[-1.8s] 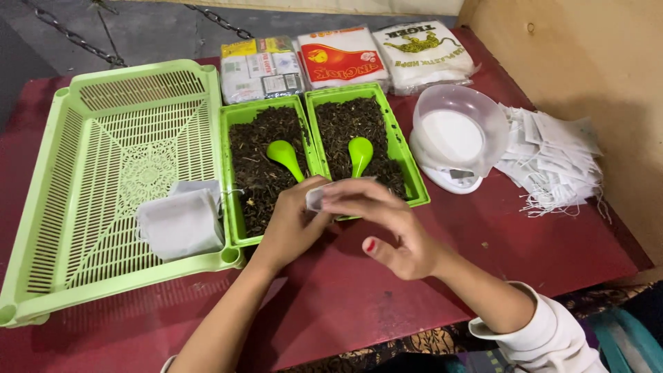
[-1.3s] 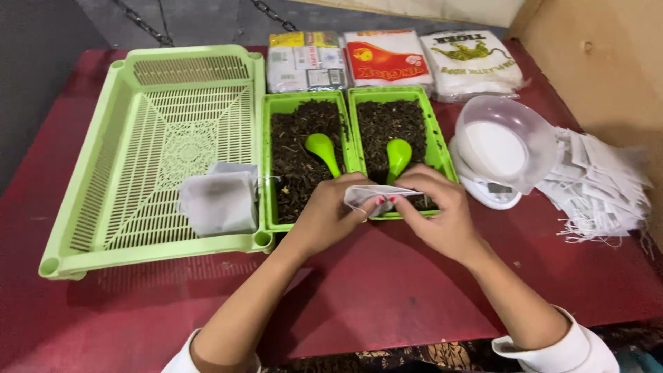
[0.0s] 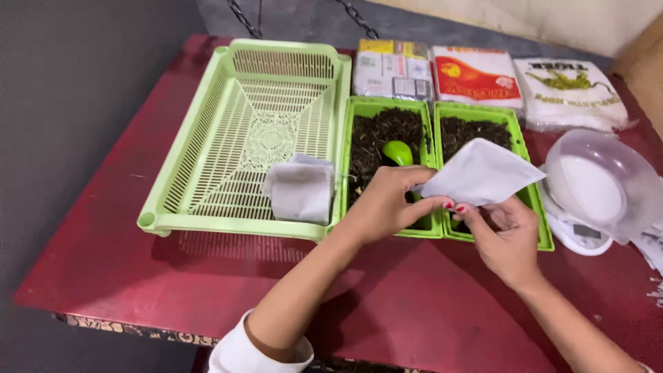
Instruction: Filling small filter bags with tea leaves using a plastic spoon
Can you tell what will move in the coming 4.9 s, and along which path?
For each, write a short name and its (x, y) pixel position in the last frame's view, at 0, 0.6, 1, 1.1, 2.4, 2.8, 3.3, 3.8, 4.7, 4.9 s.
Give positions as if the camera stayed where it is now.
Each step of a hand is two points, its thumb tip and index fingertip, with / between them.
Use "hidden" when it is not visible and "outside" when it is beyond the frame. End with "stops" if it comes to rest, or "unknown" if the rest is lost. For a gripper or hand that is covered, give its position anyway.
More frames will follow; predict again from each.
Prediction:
white filter bag: (482, 174) (334, 135) (311, 161) (309, 163) (318, 158) (323, 157) hidden hidden hidden hidden
white filter bag: hidden hidden hidden hidden hidden hidden hidden outside (461, 128) (472, 131)
left hand: (445, 203)/(446, 191) (313, 134)/(312, 122) (280, 149)/(286, 125) (277, 146)/(287, 127) (309, 114)/(319, 152) (306, 119)/(305, 125) (348, 111)/(349, 117) (596, 208)/(604, 208) (466, 143)/(446, 126) (475, 144)/(463, 137)
right hand: (454, 206)/(460, 197) (360, 141)/(350, 127) (340, 170)/(332, 156) (335, 169)/(327, 153) (348, 179)/(326, 155) (357, 157)/(344, 134) outside outside (506, 136)/(498, 124) (517, 150)/(532, 119)

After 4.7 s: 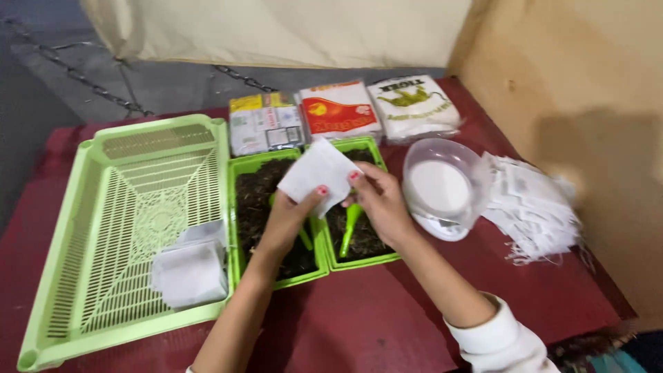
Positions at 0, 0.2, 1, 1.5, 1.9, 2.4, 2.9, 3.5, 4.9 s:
white filter bag: (319, 175) (326, 176) (348, 183) (355, 190) (354, 195) (356, 179) (329, 184) (336, 184) (331, 190)
left hand: (325, 188)/(312, 171) (331, 188)/(323, 182) (337, 196)/(335, 187) (347, 210)/(337, 191) (345, 210)/(334, 204) (344, 203)/(343, 194) (342, 196)/(325, 209) (348, 213)/(332, 159) (329, 203)/(314, 161)
right hand: (351, 175)/(345, 165) (364, 183)/(365, 157) (362, 186)/(359, 179) (365, 186)/(365, 181) (365, 185)/(363, 181) (369, 180)/(393, 157) (337, 218)/(337, 186) (353, 213)/(341, 190) (358, 203)/(344, 208)

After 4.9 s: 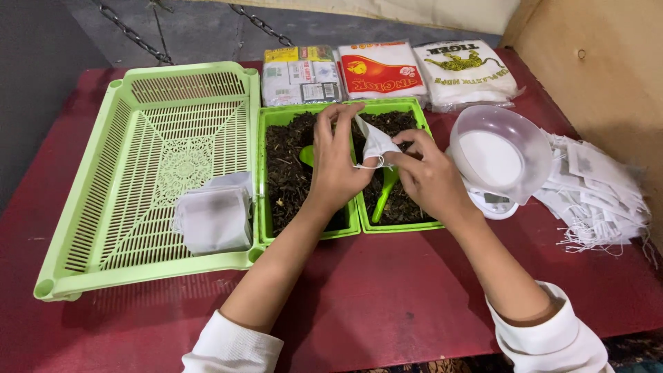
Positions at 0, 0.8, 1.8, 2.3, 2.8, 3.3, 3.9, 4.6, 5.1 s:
white filter bag: (376, 142) (382, 151) (349, 132) (342, 130) (308, 126) (307, 123) (362, 153) (362, 151) (357, 147)
green plastic spoon: (386, 185) (386, 185) (386, 185) (391, 174) (387, 170) (412, 157) (409, 141) (421, 137) (405, 165)
left hand: (372, 156)/(363, 105) (386, 165)/(393, 147) (377, 145)/(341, 108) (364, 142)/(333, 103) (327, 130)/(301, 115) (325, 128)/(302, 105) (363, 169)/(363, 126) (363, 164)/(366, 123) (359, 158)/(357, 117)
right hand: (403, 161)/(388, 164) (396, 167)/(393, 164) (390, 206)/(378, 202) (387, 194)/(376, 190) (385, 201)/(367, 193) (415, 153)/(401, 137) (413, 146)/(409, 144) (453, 130)/(441, 135) (437, 143)/(423, 149)

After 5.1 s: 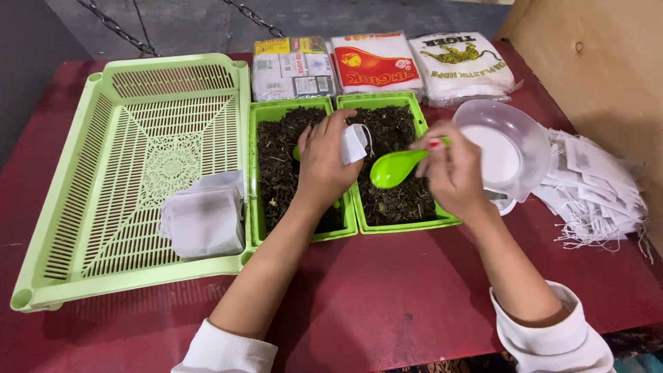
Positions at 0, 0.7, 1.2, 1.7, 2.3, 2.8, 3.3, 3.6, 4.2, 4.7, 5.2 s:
green plastic spoon: (404, 163) (396, 134) (400, 136) (415, 128) (423, 124) (421, 137) (421, 154) (424, 124) (398, 149) (402, 145) (418, 133)
left hand: (355, 155)/(353, 113) (354, 155)/(352, 113) (355, 157)/(353, 113) (354, 156)/(349, 111) (352, 156)/(349, 110) (353, 155)/(349, 113) (353, 155)/(350, 113) (353, 155)/(350, 113) (354, 153)/(348, 110) (355, 156)/(349, 109) (351, 157)/(338, 103)
right hand: (437, 140)/(422, 146) (407, 141)/(398, 142) (422, 134)/(410, 135) (451, 120)/(437, 121) (480, 110)/(458, 114) (475, 109)/(453, 118) (463, 112)/(444, 128) (454, 122)/(444, 129) (412, 139)/(408, 148) (426, 129)/(415, 139) (459, 117)/(444, 123)

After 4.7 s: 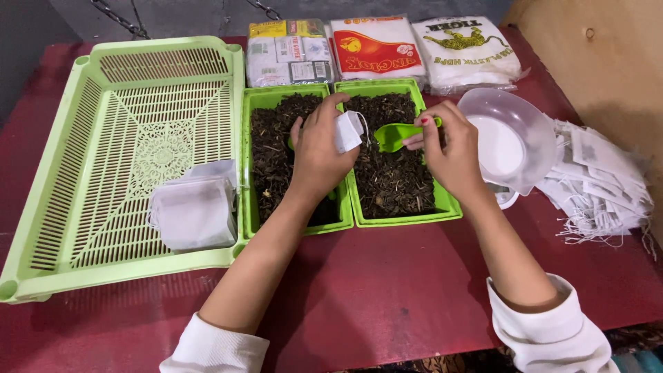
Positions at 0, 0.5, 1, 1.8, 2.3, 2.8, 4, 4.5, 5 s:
green plastic spoon: (402, 134) (420, 122) (418, 128) (420, 115) (416, 120) (410, 145) (401, 149) (402, 146) (403, 141)
left hand: (353, 145)/(347, 95) (349, 147)/(336, 89) stops
right hand: (428, 117)/(416, 128) (463, 104)/(447, 111) (422, 122)/(409, 115) (462, 108)/(439, 119) (464, 113)/(439, 123) (454, 137)/(431, 150) (435, 117)/(421, 133) (404, 141)/(422, 148) (423, 131)/(414, 149)

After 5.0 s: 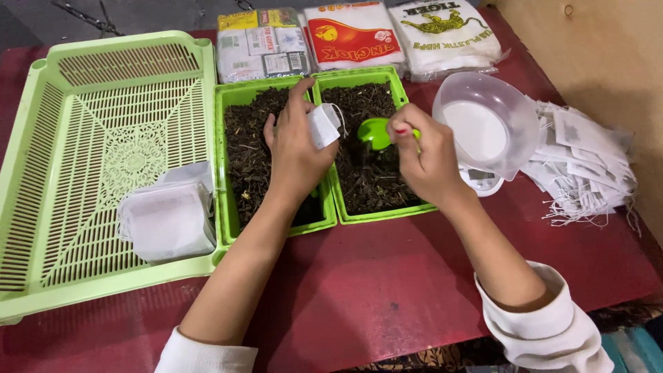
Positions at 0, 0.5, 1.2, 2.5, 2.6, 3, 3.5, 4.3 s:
white filter bag: (323, 125) (325, 126) (324, 125) (326, 125) (326, 125) (327, 124) (327, 125) (341, 136)
green plastic spoon: (381, 133) (402, 159) (405, 126) (403, 123) (402, 122) (400, 118) (403, 115) (397, 119)
left hand: (327, 142)/(309, 83) (328, 141)/(311, 83) (328, 140)/(310, 83) (330, 141)/(310, 81) (329, 142)/(310, 81) (328, 142)/(309, 80) (329, 142)/(310, 82) (345, 154)/(340, 85)
right hand: (401, 121)/(394, 140) (400, 112)/(402, 133) (433, 95)/(420, 122) (438, 89)/(422, 116) (440, 89)/(424, 116) (442, 91)/(425, 118) (451, 89)/(433, 119) (452, 119)/(429, 140)

